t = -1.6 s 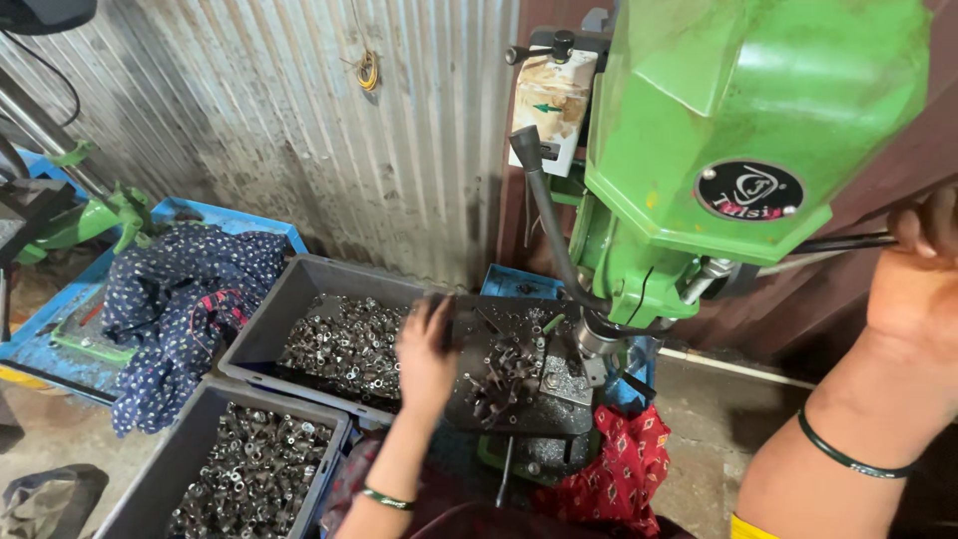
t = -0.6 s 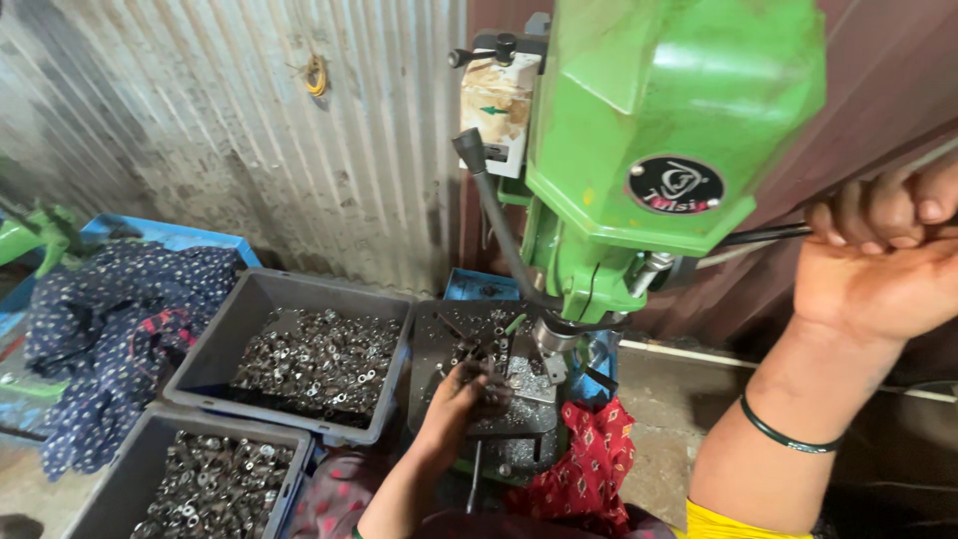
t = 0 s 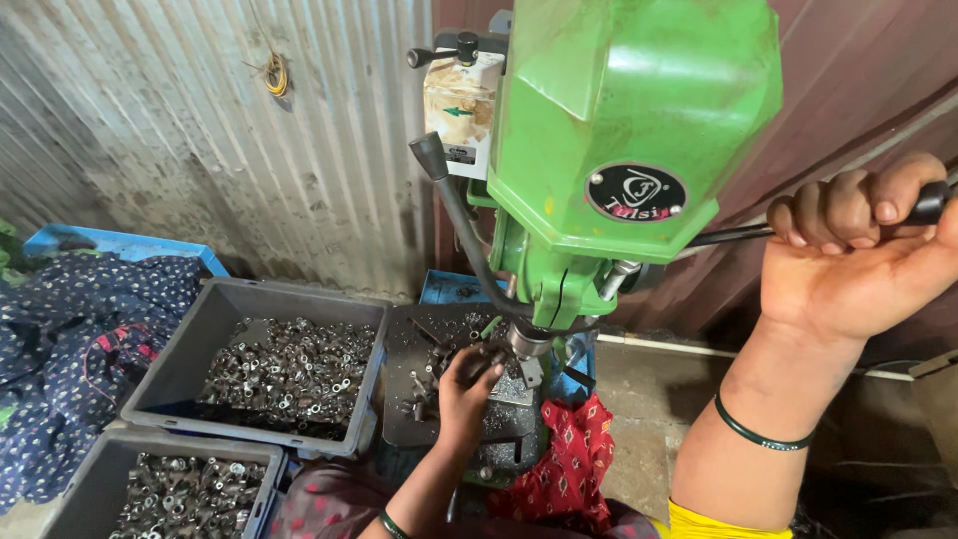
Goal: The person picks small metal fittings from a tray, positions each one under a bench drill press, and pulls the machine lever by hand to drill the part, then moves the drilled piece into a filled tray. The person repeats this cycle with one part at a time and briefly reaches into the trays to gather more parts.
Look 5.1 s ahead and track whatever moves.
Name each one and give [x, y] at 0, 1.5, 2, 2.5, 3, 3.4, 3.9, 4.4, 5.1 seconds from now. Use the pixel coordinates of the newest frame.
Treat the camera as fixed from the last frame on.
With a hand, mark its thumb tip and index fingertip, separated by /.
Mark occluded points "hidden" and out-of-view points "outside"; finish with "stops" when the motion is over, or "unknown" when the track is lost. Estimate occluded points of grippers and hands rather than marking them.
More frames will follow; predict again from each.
black drill press feed lever: [778, 229] [744, 338] [773, 221] [755, 324] [749, 351] [776, 224] [776, 228] [781, 229] [784, 231]
small dark metal fitting: hidden hidden [484, 370] [502, 357] [500, 356] hidden hidden hidden hidden
small dark metal fitting: hidden hidden hidden hidden hidden hidden hidden [473, 358] [497, 367]
left hand: [504, 365]/[495, 344] [494, 359]/[492, 348] [491, 373]/[485, 360] [495, 363]/[491, 347] [500, 363]/[488, 345] [439, 349]/[430, 335] [488, 368]/[476, 357] [478, 368]/[475, 351] [490, 379]/[488, 367]
right hand: outside/[869, 251] [881, 437]/[822, 403] outside/[875, 221] [914, 413]/[830, 387] [858, 449]/[805, 418] outside/[887, 226] outside/[894, 226] outside/[886, 232] outside/[873, 248]

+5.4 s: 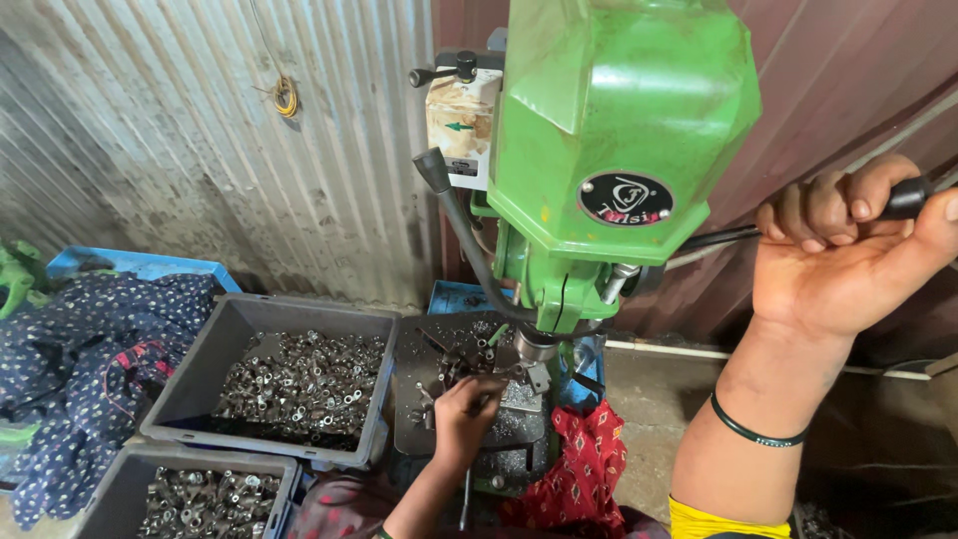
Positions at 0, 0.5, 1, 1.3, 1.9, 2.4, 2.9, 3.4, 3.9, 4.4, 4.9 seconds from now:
black drill press feed lever: [766, 229] [739, 349] [758, 305] [766, 230] [769, 251] [743, 343] [766, 224] [763, 219] [765, 222] [764, 221] [767, 247]
small dark metal fitting: hidden hidden hidden [483, 369] [511, 367] [506, 351] hidden hidden hidden hidden hidden
small dark metal fitting: hidden hidden hidden hidden hidden hidden hidden hidden [456, 368] [511, 369] [517, 365]
left hand: [494, 390]/[496, 379] [493, 380]/[491, 363] [501, 364]/[496, 359] [495, 374]/[489, 363] [503, 379]/[504, 365] [503, 358]/[501, 341] [462, 360]/[460, 349] [448, 374]/[437, 349] [478, 368]/[469, 347] [514, 377]/[500, 360] [519, 373]/[507, 359]
right hand: outside/[866, 230] [848, 446]/[790, 425] [930, 369]/[831, 349] outside/[854, 236] [956, 274]/[858, 271] [855, 436]/[800, 408] [943, 222]/[865, 243] [944, 198]/[860, 226] outside/[863, 223] outside/[851, 227] outside/[859, 257]

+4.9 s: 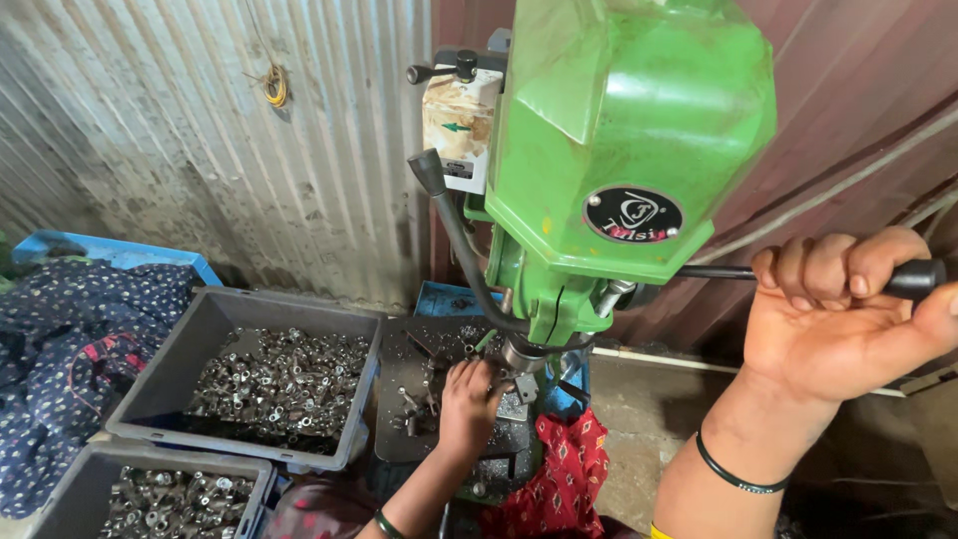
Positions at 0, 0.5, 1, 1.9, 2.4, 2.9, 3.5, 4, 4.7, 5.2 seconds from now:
black drill press feed lever: [766, 273] [732, 370] [766, 268] [755, 216] [733, 369] [762, 291] [764, 260] [769, 260] [765, 261] [731, 371]
small dark metal fitting: hidden hidden hidden hidden hidden hidden hidden [477, 383] [497, 384] [501, 377]
left hand: [503, 386]/[492, 370] [491, 375]/[471, 343] [478, 363]/[471, 370] [499, 390]/[494, 377] [492, 381]/[493, 367] [480, 381]/[484, 367] [439, 369]/[437, 351] [504, 389]/[487, 363] stops
right hand: outside/[862, 290] [843, 483]/[782, 444] outside/[858, 286] [953, 176]/[851, 188] [852, 472]/[787, 449] outside/[854, 330] outside/[872, 269] outside/[875, 271] outside/[866, 274] [853, 475]/[776, 443]

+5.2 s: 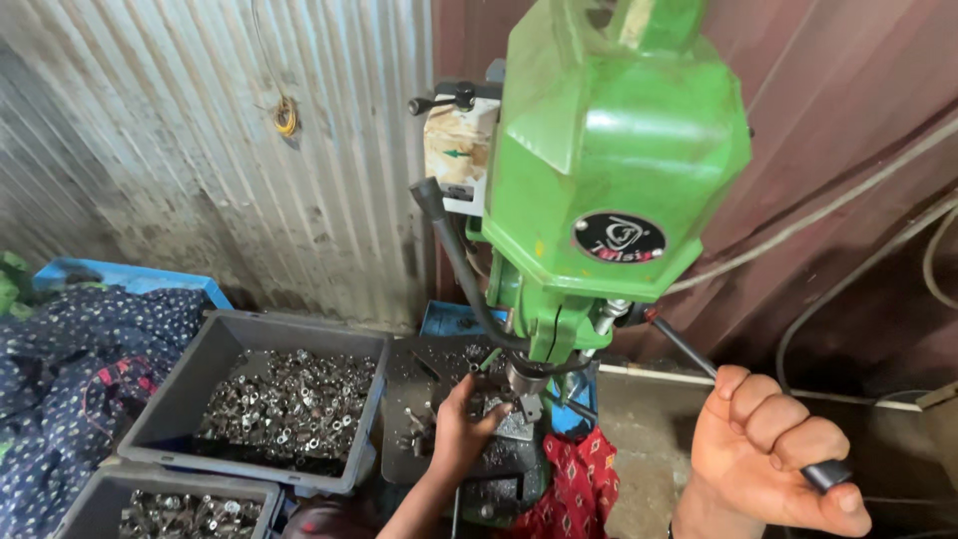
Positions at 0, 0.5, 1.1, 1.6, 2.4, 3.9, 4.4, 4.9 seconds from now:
black drill press feed lever: [728, 386] [753, 298] [758, 290] [732, 384] [751, 261] [751, 337] [729, 389] [758, 264]
small dark metal fitting: hidden hidden [488, 416] [496, 389] hidden hidden hidden hidden
left hand: [510, 406]/[494, 383] [492, 389]/[488, 392] [492, 420]/[488, 408] [496, 398]/[483, 374] [428, 380]/[418, 355] [510, 400]/[490, 386] [469, 385]/[448, 360] [484, 401]/[482, 394]
right hand: [853, 490]/[775, 460] [953, 333]/[834, 339] outside/[858, 302] [865, 492]/[786, 456] outside/[853, 272] outside/[842, 386] [869, 504]/[785, 459] [953, 238]/[838, 281]

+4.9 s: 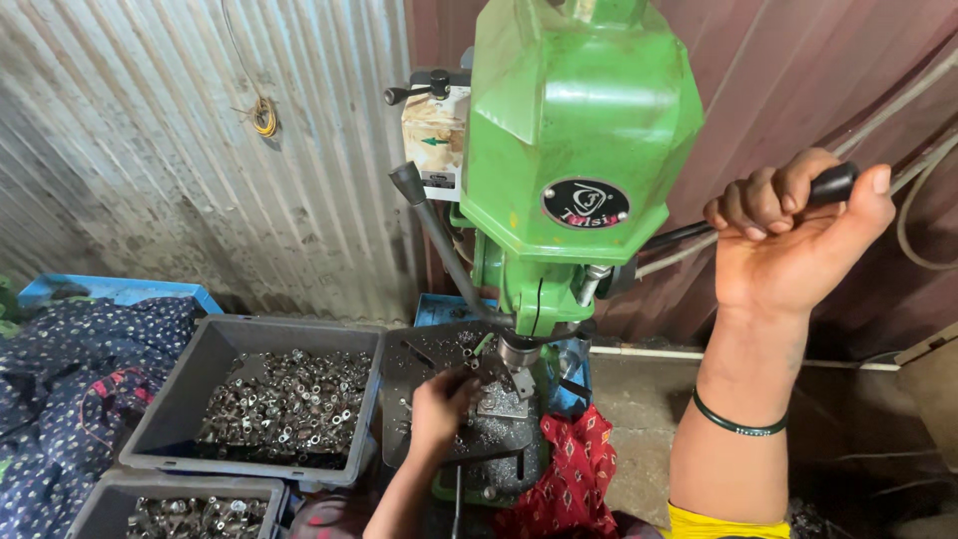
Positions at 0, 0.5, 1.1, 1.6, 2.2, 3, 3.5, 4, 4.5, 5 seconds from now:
black drill press feed lever: [721, 222] [721, 232] [708, 341] [724, 227] [726, 230] stops
small dark metal fitting: [473, 383] [498, 376] [496, 369] hidden hidden hidden hidden hidden hidden hidden
small dark metal fitting: hidden hidden hidden hidden [415, 416] [416, 421] [422, 413] [463, 400] [483, 367] [494, 372]
left hand: [477, 378]/[475, 371] [493, 385]/[494, 371] [488, 377]/[489, 363] [395, 373]/[372, 339] [426, 411]/[403, 381] [427, 424]/[415, 401] [421, 446]/[429, 414] [481, 402]/[475, 383] [499, 371]/[485, 350] [505, 380]/[486, 363]
right hand: [888, 183]/[793, 232] [891, 213]/[792, 251] [815, 427]/[755, 405] [882, 203]/[793, 247] [883, 212]/[795, 254] [884, 225]/[796, 262] [877, 223]/[802, 236] [894, 231]/[794, 264] [914, 231]/[806, 249] [906, 224]/[793, 257]

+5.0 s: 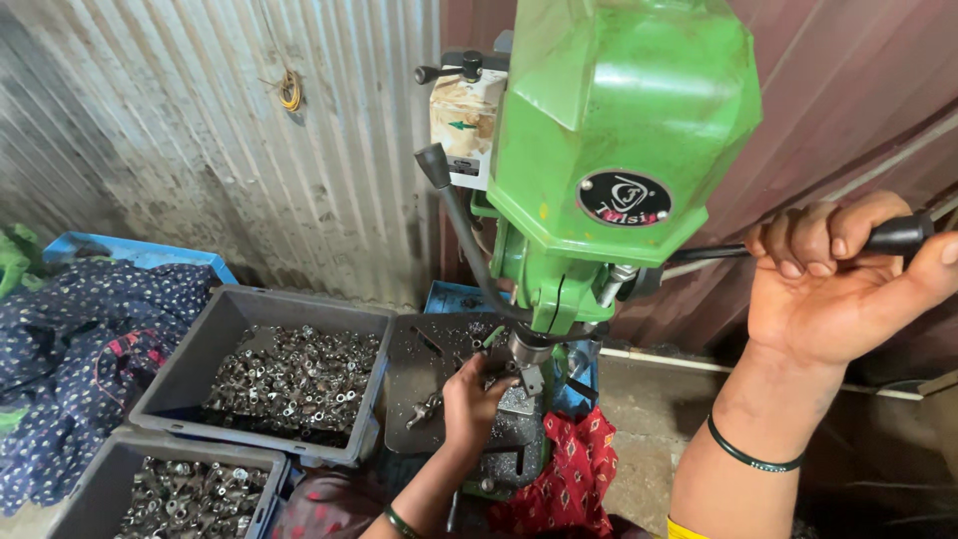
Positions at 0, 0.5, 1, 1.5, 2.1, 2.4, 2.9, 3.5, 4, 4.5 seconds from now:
black drill press feed lever: [763, 249] [734, 358] [766, 269] [783, 244] [742, 364] [756, 333] [776, 246] [781, 249] [778, 249] [741, 367]
small dark metal fitting: [421, 413] [421, 413] [421, 413] [421, 413] [421, 413] [422, 409] [425, 402] [480, 377] [503, 368] [500, 359]
left hand: [511, 380]/[494, 360] [503, 373]/[494, 360] [497, 358]/[493, 361] [500, 385]/[492, 373] [498, 368]/[487, 351] [496, 371]/[483, 349] [426, 403]/[412, 382] [474, 382]/[473, 365] [505, 376]/[501, 363] [503, 363]/[495, 348]
right hand: outside/[835, 279] [844, 459]/[782, 425] [952, 279]/[849, 318] [948, 211]/[884, 263] [846, 448]/[806, 439] [918, 387]/[841, 385] [957, 216]/[878, 257] [954, 223]/[870, 266] outside/[873, 264] [844, 449]/[800, 436]

